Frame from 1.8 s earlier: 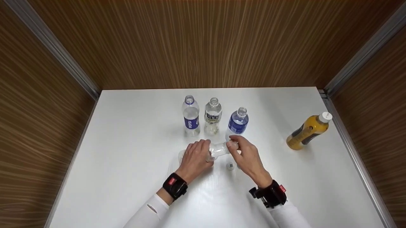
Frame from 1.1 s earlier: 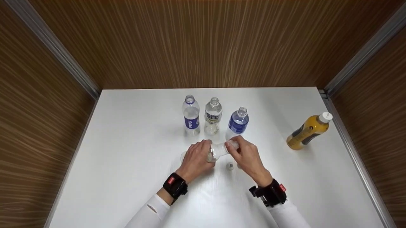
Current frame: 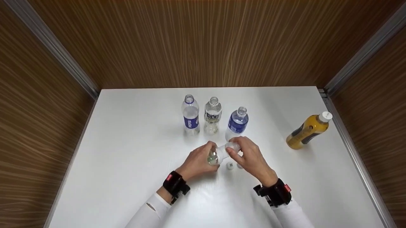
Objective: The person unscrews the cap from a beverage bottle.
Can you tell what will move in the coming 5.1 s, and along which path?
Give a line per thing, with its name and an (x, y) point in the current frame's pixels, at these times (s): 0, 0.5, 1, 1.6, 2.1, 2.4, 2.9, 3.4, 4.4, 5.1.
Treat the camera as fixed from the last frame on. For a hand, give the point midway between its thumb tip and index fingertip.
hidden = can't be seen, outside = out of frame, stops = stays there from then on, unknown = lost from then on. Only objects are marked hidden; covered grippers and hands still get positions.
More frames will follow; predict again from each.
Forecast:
clear bottle with pale green label: (209, 156) (206, 153) (206, 153) (206, 153) (206, 151) (206, 152) (207, 152) (206, 152) (206, 152) (203, 149)
wide translucent bottle cap: (233, 148) (237, 146) (236, 146) (234, 149) (237, 149) (238, 149) (238, 146) (238, 148) (238, 146) (248, 145)
left hand: (221, 156) (217, 150) (216, 149) (217, 151) (217, 148) (217, 150) (217, 150) (217, 148) (217, 149) (213, 146)
right hand: (233, 144) (235, 140) (233, 143) (233, 147) (237, 142) (236, 144) (236, 144) (237, 140) (236, 143) (246, 143)

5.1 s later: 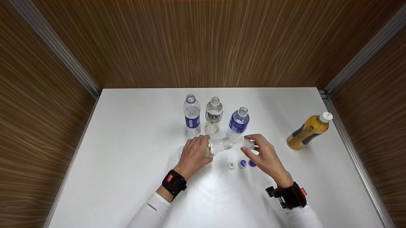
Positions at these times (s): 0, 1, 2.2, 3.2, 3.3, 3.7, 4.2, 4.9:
clear bottle with pale green label: (204, 149) (197, 145) (192, 143) (180, 135) (177, 133) (166, 125) (164, 119) (166, 118)
wide translucent bottle cap: (249, 144) (266, 155) (264, 161) stops
left hand: (214, 146) (203, 141) (199, 138) (188, 131) (185, 128) (173, 118) (170, 112) (172, 113)
right hand: (246, 143) (264, 153) (265, 160) (264, 157) (265, 155) (267, 151) stops

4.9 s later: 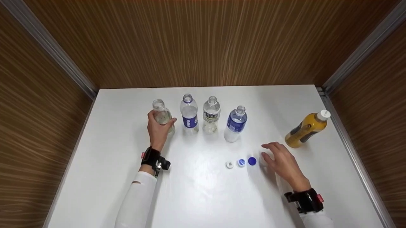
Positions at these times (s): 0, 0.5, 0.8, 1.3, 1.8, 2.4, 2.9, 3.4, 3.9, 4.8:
yellow bottle with dark label: (306, 130) (306, 130) (306, 130) (306, 130) (306, 130) (306, 130) (306, 130) (307, 130) (293, 133) (244, 144)
white cap of the yellow bottle: (324, 115) (324, 115) (324, 115) (324, 115) (324, 115) (324, 115) (324, 115) (329, 116) (324, 124) (272, 134)
left hand: (170, 112) (168, 113) (164, 111) (163, 120) (172, 127) (174, 129) (175, 131) (177, 133) (188, 135) (211, 142)
right hand: (266, 149) (266, 149) (266, 148) (273, 145) (295, 142) (325, 127) (319, 118) (322, 120) (311, 126) (264, 136)

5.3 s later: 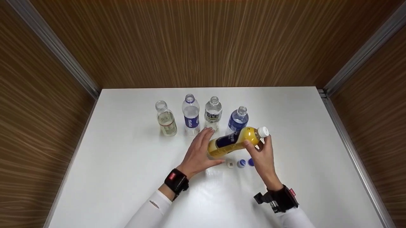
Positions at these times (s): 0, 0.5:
left hand: (222, 144) (228, 138)

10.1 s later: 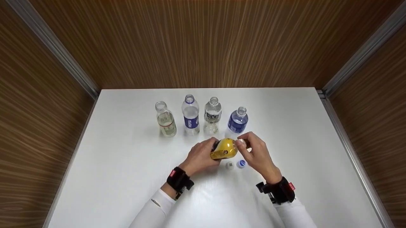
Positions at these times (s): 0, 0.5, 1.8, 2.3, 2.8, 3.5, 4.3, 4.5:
left hand: (222, 151) (218, 146) (215, 148) stops

